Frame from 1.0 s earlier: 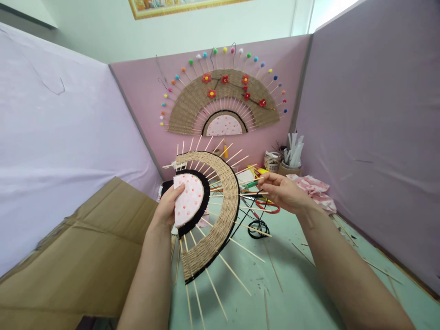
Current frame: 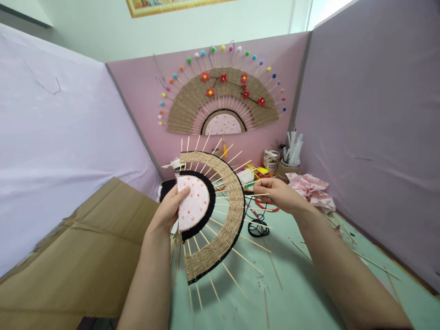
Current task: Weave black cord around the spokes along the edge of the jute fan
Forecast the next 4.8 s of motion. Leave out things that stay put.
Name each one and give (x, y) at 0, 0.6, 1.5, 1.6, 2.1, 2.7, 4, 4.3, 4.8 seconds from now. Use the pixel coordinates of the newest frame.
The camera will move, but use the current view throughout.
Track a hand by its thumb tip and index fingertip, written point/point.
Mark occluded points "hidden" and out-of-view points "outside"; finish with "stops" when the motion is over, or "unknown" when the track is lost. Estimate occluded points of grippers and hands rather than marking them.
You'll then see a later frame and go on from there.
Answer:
jute fan with wooden spokes and pink dotted centre: (211, 207) (210, 208) (213, 211) (214, 211) (218, 216) (213, 212) (221, 221) (217, 221) (214, 221)
black cord: (258, 223) (262, 217) (264, 218) (264, 218) (265, 219) (264, 219) (266, 221) stops
left hand: (192, 188)/(192, 185) (191, 189)/(191, 185) (193, 192)/(193, 187) (194, 193)/(194, 188) (198, 196)/(198, 190) (195, 189)/(195, 182) (205, 193)/(207, 186) (202, 192)/(205, 186) (199, 193)/(202, 187)
right hand: (252, 188)/(257, 193) (264, 178)/(267, 176) (260, 192)/(258, 193) (262, 193)/(261, 195) (251, 189)/(249, 193) (252, 189)/(254, 192) (252, 189)/(256, 193) (252, 189)/(255, 192) (258, 187)/(264, 192)

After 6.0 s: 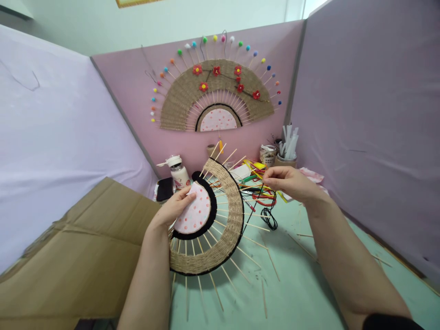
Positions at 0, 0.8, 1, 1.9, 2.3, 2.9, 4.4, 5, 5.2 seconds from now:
jute fan with wooden spokes and pink dotted centre: (210, 222) (217, 226) (220, 227) (220, 230) (224, 235) (225, 238) (231, 251) (235, 254) (238, 259)
black cord: (267, 213) (272, 213) (272, 213) (273, 212) (275, 213) (275, 216) (276, 210) (280, 217) (282, 220)
left hand: (197, 195)/(200, 187) (202, 197)/(206, 187) (206, 198)/(209, 187) (208, 200)/(212, 190) (212, 203)/(217, 196) (213, 203)/(218, 193) (221, 213)/(226, 207) (225, 216)/(228, 213) (228, 220)/(233, 215)
right hand: (264, 180)/(265, 184) (251, 184)/(253, 188) (249, 183)/(252, 186) (271, 170)/(271, 169) (272, 165)/(271, 162) (249, 176)/(251, 175) (278, 160)/(278, 157) (258, 171)/(258, 168) (256, 174)/(254, 172)

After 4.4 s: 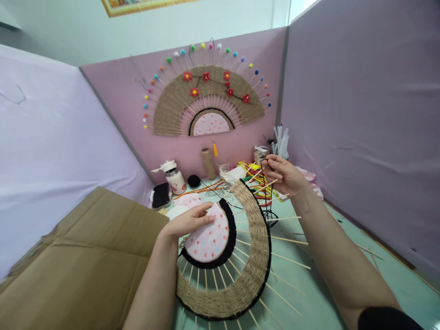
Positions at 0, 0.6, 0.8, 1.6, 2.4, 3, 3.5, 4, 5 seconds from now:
jute fan with wooden spokes and pink dotted centre: (227, 255) (230, 258) (233, 263) (232, 259) (225, 250) (227, 245) (229, 243) (227, 244) (224, 240)
black cord: (269, 211) (273, 218) (275, 221) (274, 215) (271, 217) (272, 219) (273, 219) (273, 217) (274, 211)
left hand: (216, 217)/(221, 210) (219, 220)/(223, 217) (222, 224)/(228, 218) (221, 221)/(226, 217) (212, 213)/(218, 205) (213, 208)/(217, 201) (213, 206)/(215, 201) (213, 207)/(215, 203) (208, 202)/(211, 198)
right hand: (269, 162)/(269, 158) (251, 173)/(250, 170) (248, 176)/(246, 174) (276, 166)/(275, 161) (264, 172)/(261, 167) (250, 183)/(246, 175) (248, 180)/(243, 177) (257, 173)/(255, 173) (262, 166)/(259, 167)

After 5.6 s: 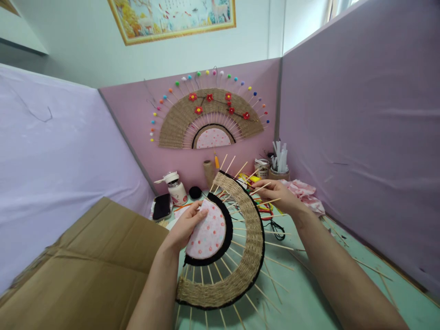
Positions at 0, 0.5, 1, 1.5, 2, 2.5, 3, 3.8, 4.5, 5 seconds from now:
jute fan with wooden spokes and pink dotted centre: (225, 249) (223, 247) (222, 241) (220, 237) (219, 236) (219, 233) (216, 228) (215, 223) (213, 222) (212, 219)
black cord: (276, 226) (274, 223) (274, 226) (266, 228) (266, 228) (269, 223) (271, 222) (268, 221) (269, 215) (266, 218)
left hand: (209, 210)/(209, 208) (207, 210)/(207, 207) (203, 206)/(203, 202) (199, 202)/(199, 198) (198, 202)/(198, 198) (198, 202)/(197, 199) (195, 200)/(194, 198) (191, 198)/(189, 198) (190, 198)/(189, 199) (188, 197)/(187, 195)
right hand: (255, 189)/(252, 189) (264, 180)/(264, 184) (267, 177)/(267, 182) (249, 192)/(246, 195) (253, 189)/(251, 190) (263, 178)/(263, 180) (261, 181)/(260, 184) (248, 191)/(244, 192) (262, 181)/(260, 181) (254, 187)/(251, 188)

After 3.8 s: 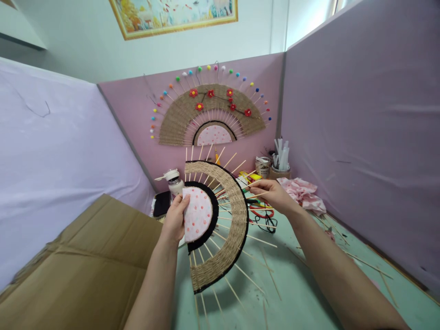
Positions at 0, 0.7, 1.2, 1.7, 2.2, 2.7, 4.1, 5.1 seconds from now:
jute fan with wooden spokes and pink dotted centre: (215, 221) (214, 220) (213, 217) (213, 213) (211, 212) (210, 209) (208, 204) (216, 206)
black cord: (269, 219) (270, 213) (267, 216) (260, 224) (263, 220) (262, 212) (256, 224) (257, 226)
left hand: (192, 195)/(190, 195) (191, 196)/(189, 196) (188, 194)/(187, 193) (188, 194)/(187, 192) (185, 194)/(184, 193) (184, 194)/(183, 193) (181, 197)/(181, 196) (191, 198)/(190, 194)
right hand: (249, 189)/(245, 190) (263, 179)/(261, 179) (255, 185)/(252, 186) (242, 199)/(240, 200) (250, 191)/(246, 194) (256, 186)/(254, 187) (238, 202)/(231, 203) (237, 204)/(237, 210)

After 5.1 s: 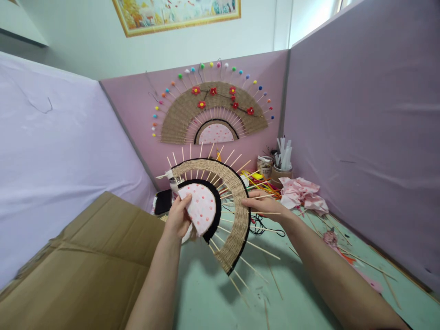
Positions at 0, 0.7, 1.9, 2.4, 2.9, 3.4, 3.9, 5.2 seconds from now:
jute fan with wooden spokes and pink dotted centre: (218, 204) (214, 199) (208, 192) (205, 188) (202, 185) (199, 183) (198, 180) (187, 175)
black cord: (259, 225) hidden (270, 225) (266, 226) (272, 225) (278, 229) (271, 228) (284, 215)
left hand: (192, 196)/(192, 192) (195, 202)/(196, 198) (189, 199)/(190, 193) (187, 197)/(187, 191) (184, 196)/(184, 191) (183, 194)/(182, 189) (182, 193)/(182, 188) (175, 191)/(172, 186)

